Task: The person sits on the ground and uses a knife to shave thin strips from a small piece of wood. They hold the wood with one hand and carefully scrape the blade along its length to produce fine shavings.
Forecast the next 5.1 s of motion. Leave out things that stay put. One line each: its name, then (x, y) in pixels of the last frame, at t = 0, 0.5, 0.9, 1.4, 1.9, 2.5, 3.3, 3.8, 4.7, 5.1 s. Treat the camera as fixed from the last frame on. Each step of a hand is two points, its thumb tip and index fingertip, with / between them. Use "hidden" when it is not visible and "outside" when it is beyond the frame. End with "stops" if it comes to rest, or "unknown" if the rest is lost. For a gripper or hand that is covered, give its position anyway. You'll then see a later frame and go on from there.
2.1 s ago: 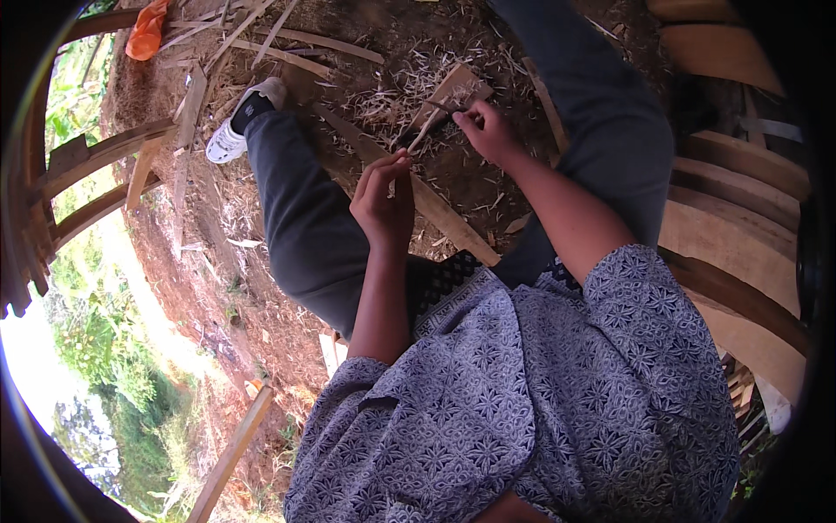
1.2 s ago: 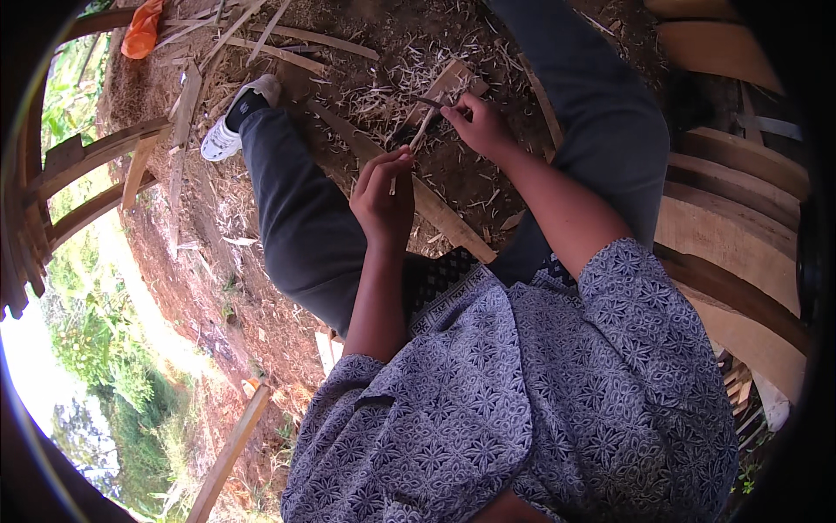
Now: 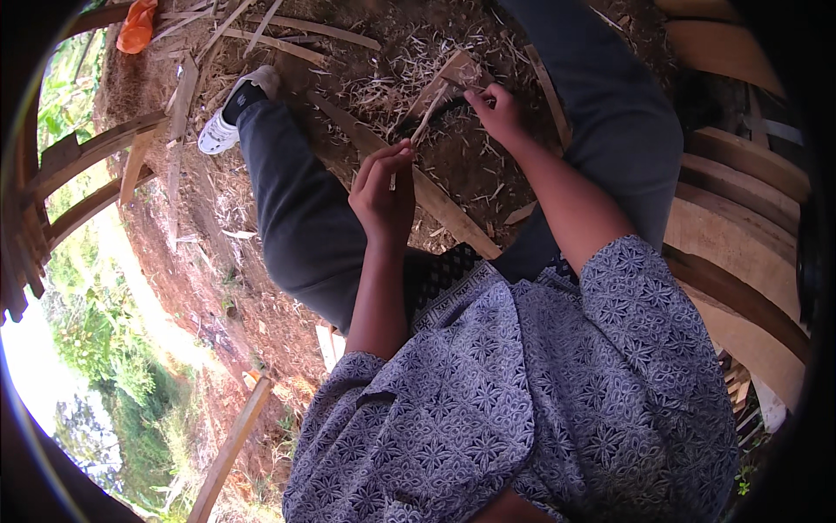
curved knife with wooden handle: (468, 90) (474, 94) (477, 91) (453, 95) (478, 91) (427, 119) (436, 115) (426, 107) (453, 95) (428, 107)
left hand: (409, 153)/(406, 155) (404, 153)/(401, 154) (406, 151)/(403, 152) (405, 152)/(401, 154) (396, 152)/(395, 152) (398, 140)/(396, 141) (408, 146)/(411, 144) (409, 141)/(411, 139) (400, 132)/(402, 130) (393, 121)/(398, 116)
right hand: (463, 95)/(481, 103) (466, 96)/(481, 102) (465, 96)/(481, 104) (450, 100)/(467, 104) (471, 96)/(488, 104) (424, 125)/(441, 123) (432, 120)/(447, 118) (427, 113)/(435, 111) (451, 102)/(465, 107) (426, 112)/(435, 112)

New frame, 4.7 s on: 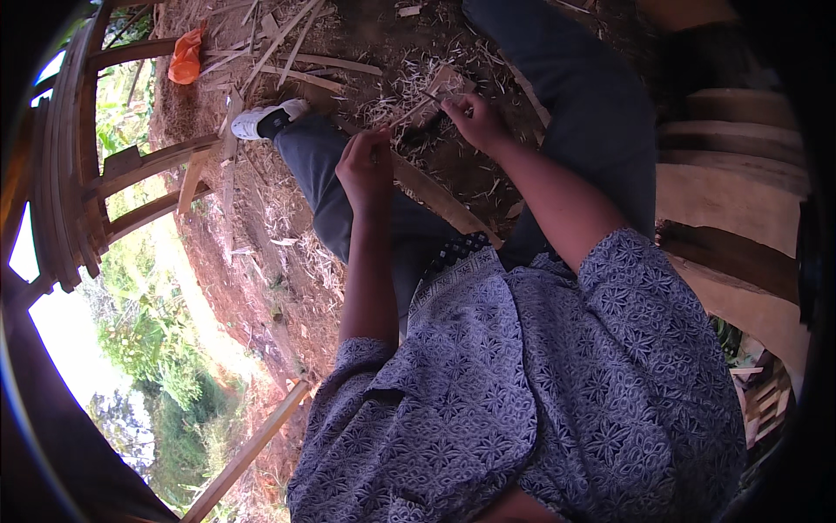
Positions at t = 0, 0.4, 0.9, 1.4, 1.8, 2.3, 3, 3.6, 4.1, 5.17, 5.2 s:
thin wooden stick: (405, 115) (406, 111) (411, 110) (409, 107) (411, 108) (408, 102) (402, 108) (401, 108) (404, 101) (400, 95) (397, 99)
curved knife with wooden handle: (445, 103) (419, 115) (422, 107) (442, 110) (426, 107) (475, 98) (442, 102) (435, 109) (441, 121) (470, 102) (451, 98)
left hand: (385, 135)/(386, 132) (380, 127)/(382, 122) (393, 123)/(394, 118) (393, 121)/(392, 119) (395, 120)/(394, 117) (385, 115)/(385, 113) (383, 126)/(382, 123) (387, 124)/(384, 121) (384, 113)/(383, 109) (380, 104)/(376, 101) (380, 105)/(376, 101)
right hand: (443, 109)/(460, 113) (416, 119)/(429, 120) (417, 111)/(432, 117) (437, 116)/(456, 118) (419, 113)/(433, 113) (462, 99)/(478, 102) (440, 109)/(455, 112) (430, 114)/(448, 112) (431, 103)/(435, 121) (461, 105)/(458, 101) (454, 106)/(452, 102)

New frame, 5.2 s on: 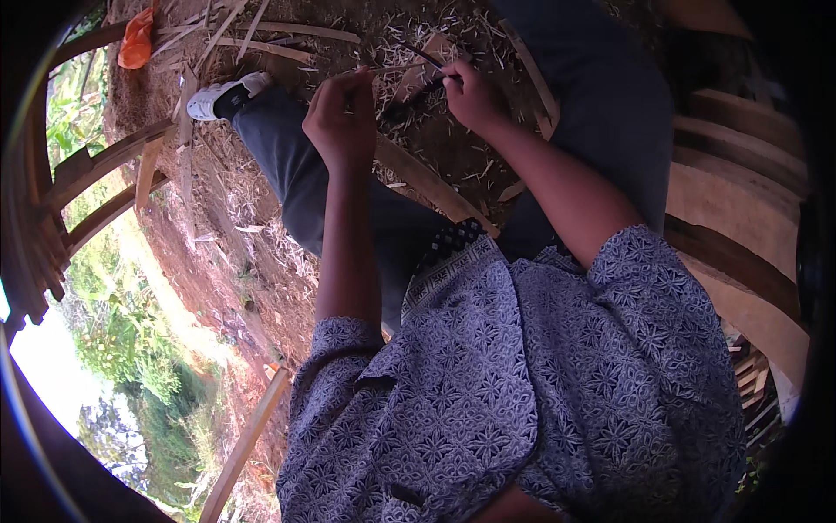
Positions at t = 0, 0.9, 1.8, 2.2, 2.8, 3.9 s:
thin wooden stick: (389, 69) (396, 65) (390, 61) (379, 119) (413, 148) (304, 339)
curved knife with wooden handle: (443, 68) (418, 78) (432, 69) (408, 96) (432, 113) (394, 376)
left hand: (368, 76)/(364, 72) (373, 76)/(372, 70) (361, 74)/(356, 67) (306, 102)/(286, 90) (412, 184)/(441, 183) (385, 390)/(428, 372)
right hand: (446, 77)/(444, 72) (417, 83)/(418, 79) (425, 68)/(429, 69) (386, 117)/(402, 117) (397, 135)/(402, 132) (415, 383)/(402, 378)

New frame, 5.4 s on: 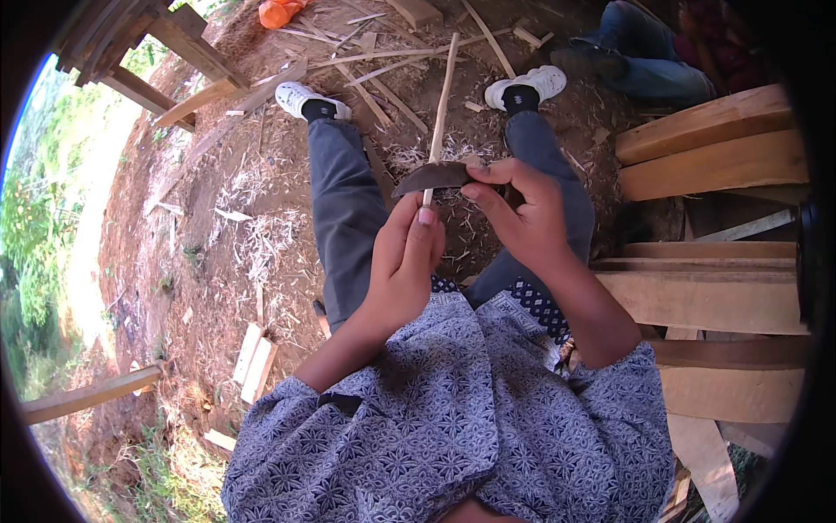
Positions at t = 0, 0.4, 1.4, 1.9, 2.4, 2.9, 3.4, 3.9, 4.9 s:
thin wooden stick: (439, 131) (429, 127) (442, 135) (450, 155) (444, 150) (435, 162) (441, 157) (436, 159) (443, 164)
curved knife with wooden handle: (468, 173) (490, 162) (459, 171) (545, 135) (479, 138) (504, 138) (472, 146) (506, 144) (512, 154)
left hand: (426, 204)/(436, 234) (421, 199)/(436, 221) (434, 190)/(436, 205) (440, 204)/(444, 224) (433, 190)/(438, 212) (424, 204)/(428, 226) (429, 190)/(432, 212) (429, 195)/(436, 212) (435, 194)/(448, 204)
right hand: (470, 187)/(478, 178) (492, 179)/(494, 160) (461, 183)/(461, 172) (545, 112)/(545, 110) (471, 150)/(473, 149) (503, 129)/(502, 133) (460, 151)/(465, 148) (507, 129)/(502, 135) (499, 135)/(494, 141)

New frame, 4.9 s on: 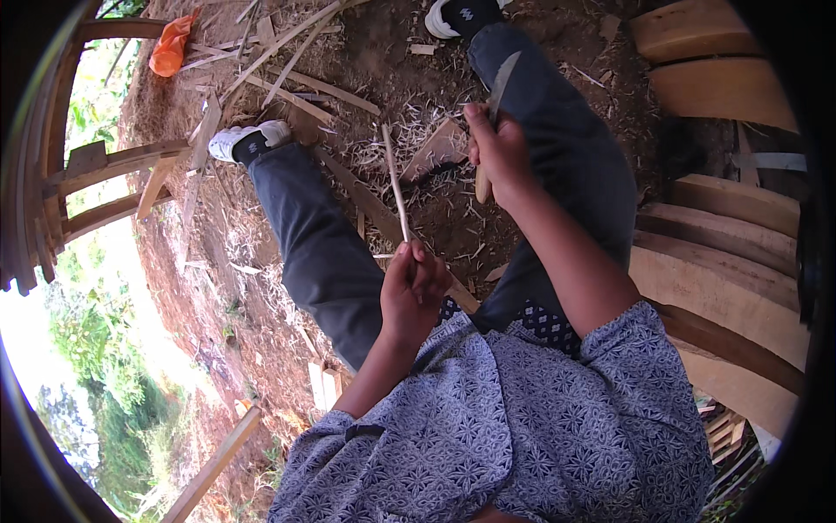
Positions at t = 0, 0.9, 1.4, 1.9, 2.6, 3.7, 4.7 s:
thin wooden stick: (398, 196) (404, 180) (410, 168) (411, 187) (409, 193) (402, 187) (405, 185)
curved knife with wooden handle: (491, 127) (433, 175) (473, 150) (452, 160) (449, 182) (454, 174) (445, 178)
left hand: (404, 244)/(423, 255) (359, 158)/(362, 142) (395, 190)/(395, 182) (406, 211)/(404, 203) (414, 227)/(411, 214) (410, 217)/(404, 210) (410, 217)/(406, 210)
right hand: (461, 108)/(460, 115) (417, 197)/(421, 191) (464, 126)/(460, 128) (454, 159)/(443, 162) (448, 188)/(453, 184) (452, 178)/(460, 183) (440, 184)/(452, 186)

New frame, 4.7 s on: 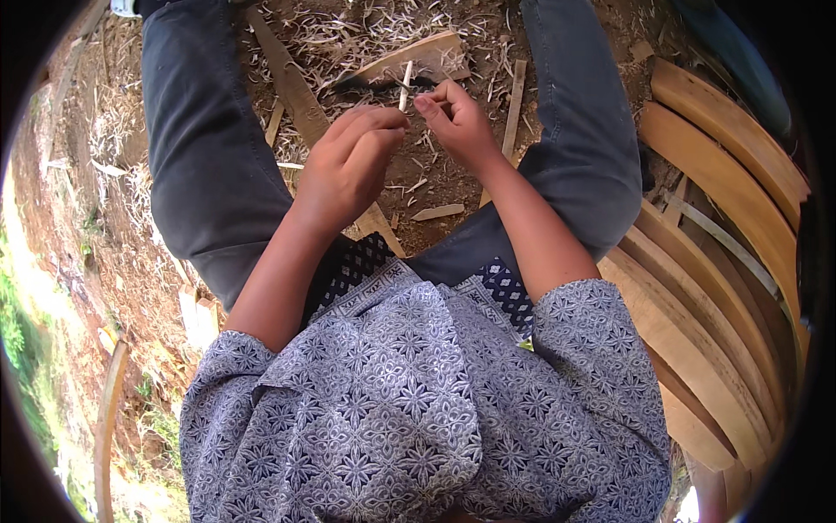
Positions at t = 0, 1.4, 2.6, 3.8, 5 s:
curved knife with wooden handle: (421, 95) (429, 90) (440, 91) (420, 92) (425, 97)
left hand: (389, 139)/(397, 131) (374, 111)/(379, 106) (369, 114)/(379, 108) (387, 124)/(402, 118) (386, 119)/(405, 121)
right hand: (417, 102)/(422, 107) (428, 95)/(431, 102) (433, 95)/(442, 100) (427, 98)/(436, 105) (421, 104)/(427, 107)

